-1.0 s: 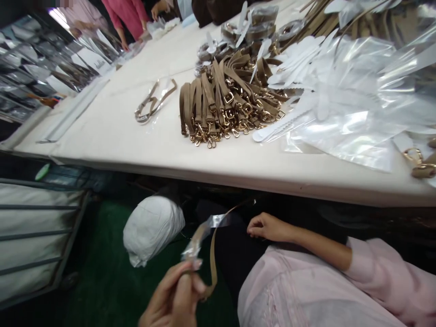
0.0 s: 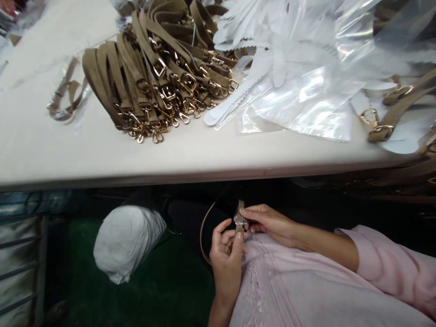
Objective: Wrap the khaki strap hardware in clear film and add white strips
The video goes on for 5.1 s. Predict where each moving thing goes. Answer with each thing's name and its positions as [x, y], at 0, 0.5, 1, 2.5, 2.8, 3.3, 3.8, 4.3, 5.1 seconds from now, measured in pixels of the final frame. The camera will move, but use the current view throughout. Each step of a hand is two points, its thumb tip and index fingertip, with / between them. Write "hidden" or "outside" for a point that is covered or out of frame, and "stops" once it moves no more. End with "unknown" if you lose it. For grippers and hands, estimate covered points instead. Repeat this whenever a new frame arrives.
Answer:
khaki strap with gold hardware: [239, 225] [235, 219] [236, 221] [235, 215] [233, 216] [236, 216] [234, 214] [231, 210] [233, 219]
clear plastic film sleeve: [240, 217] [236, 219] [236, 223] [235, 218] [233, 216] [236, 215] [234, 213] [234, 206] [232, 211]
left hand: [240, 232]/[229, 222] [238, 228]/[227, 218] [238, 232]/[230, 220] [238, 232]/[225, 214] [235, 223]/[228, 216] [236, 228]/[228, 212] [238, 222]/[241, 221] [233, 226]/[239, 214] [233, 224]/[235, 230]
right hand: [240, 210]/[239, 223] [236, 225]/[239, 240] [235, 225]/[240, 236] [242, 226]/[239, 235] [241, 224]/[238, 230] [240, 224]/[240, 232] [239, 216]/[242, 222] [238, 226]/[238, 232] [237, 218]/[235, 217]

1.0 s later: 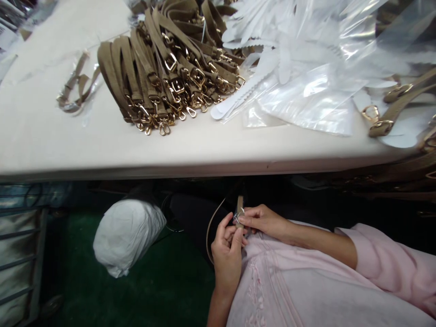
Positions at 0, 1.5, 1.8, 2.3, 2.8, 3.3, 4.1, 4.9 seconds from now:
khaki strap with gold hardware: [238, 214] [237, 209] [236, 209] [238, 209] [236, 209] [234, 204] [235, 212] [237, 215]
clear plastic film sleeve: [238, 216] [237, 211] [236, 209] [238, 208] [236, 207] [236, 200] [235, 205] [238, 209]
left hand: [239, 225]/[232, 214] [240, 225]/[228, 208] [237, 216]/[230, 210] [238, 221]/[231, 206] [240, 216]/[243, 216] [235, 219]/[241, 209] [235, 218]/[238, 222] [241, 225]/[240, 233]
right hand: [237, 217]/[242, 229] [244, 219]/[241, 227] [243, 216]/[240, 223] [243, 217]/[242, 225] [241, 210]/[244, 215] [241, 219]/[240, 225] [239, 211]/[238, 210] [244, 219]/[246, 224]

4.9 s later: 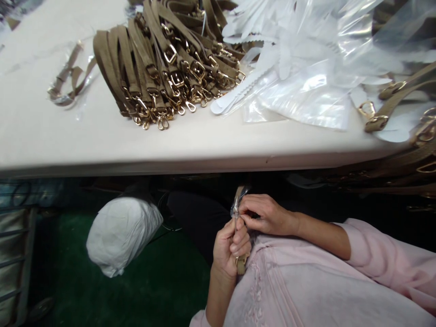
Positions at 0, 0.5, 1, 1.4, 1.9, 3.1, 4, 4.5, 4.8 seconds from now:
khaki strap with gold hardware: [236, 211] [241, 219] [242, 208] [243, 216] [241, 210] [236, 202] [238, 203] stops
clear plastic film sleeve: [236, 204] [243, 211] [242, 205] [250, 199] [244, 204] [236, 201] [238, 204] stops
left hand: [240, 220]/[239, 229] [240, 227]/[250, 232] [242, 220]/[245, 207] [243, 224]/[245, 226] [241, 223]/[241, 212] [237, 208]/[234, 203] [238, 216]/[237, 214] [238, 213]/[238, 208] [239, 213]/[238, 212]
right hand: [243, 215]/[244, 219] [250, 217]/[253, 219] [245, 217]/[244, 209] [250, 198]/[250, 203] [247, 218]/[239, 221] [245, 213]/[240, 211] [247, 212]/[243, 214] [249, 220]/[249, 227] [250, 212]/[246, 212]

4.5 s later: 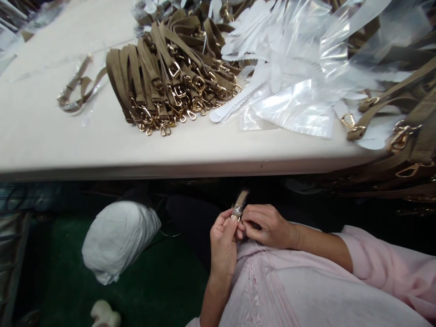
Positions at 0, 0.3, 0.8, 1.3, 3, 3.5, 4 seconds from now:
khaki strap with gold hardware: [238, 209] [237, 207] [241, 211] [236, 218] hidden hidden hidden
clear plastic film sleeve: [238, 210] [237, 209] [240, 216] [241, 222] outside [138, 283] hidden
right hand: [245, 223]/[246, 229] [246, 214]/[242, 215] [247, 223]/[249, 226] [248, 224]/[248, 225] outside/[142, 305] [100, 280]/[109, 277] unknown

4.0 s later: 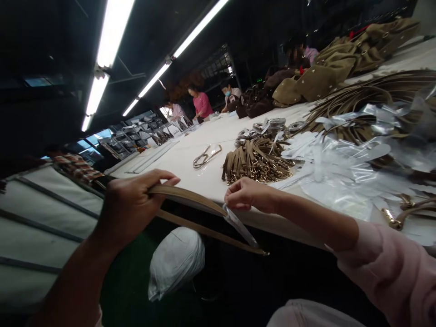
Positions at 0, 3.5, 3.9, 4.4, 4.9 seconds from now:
khaki strap with gold hardware: [191, 198] [209, 145] [201, 185] [211, 214] [227, 222]
clear plastic film sleeve: [238, 224] [228, 168] [215, 184] [209, 220] [227, 225]
left hand: [175, 180]/[176, 180] [182, 133]/[179, 131] [184, 184]/[184, 188] [205, 212]/[208, 203] [218, 228]/[224, 223]
right hand: [229, 208]/[233, 210] [187, 127]/[186, 130] [210, 182]/[208, 193] [212, 212]/[205, 215] [232, 216]/[223, 217]

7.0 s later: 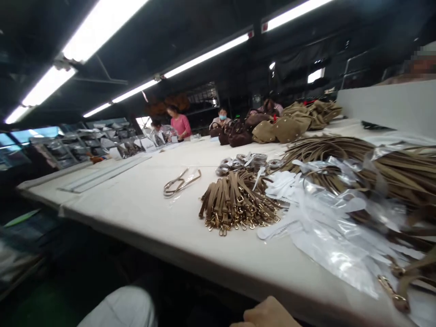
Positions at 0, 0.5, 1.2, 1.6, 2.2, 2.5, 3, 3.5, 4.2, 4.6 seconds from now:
khaki strap with gold hardware: hidden outside outside outside outside outside [206, 316] outside outside outside
clear plastic film sleeve: hidden [219, 326] outside outside outside outside [212, 326] [248, 323] outside outside
right hand: outside [242, 306]/[233, 303] outside outside outside outside outside [243, 325]/outside outside outside

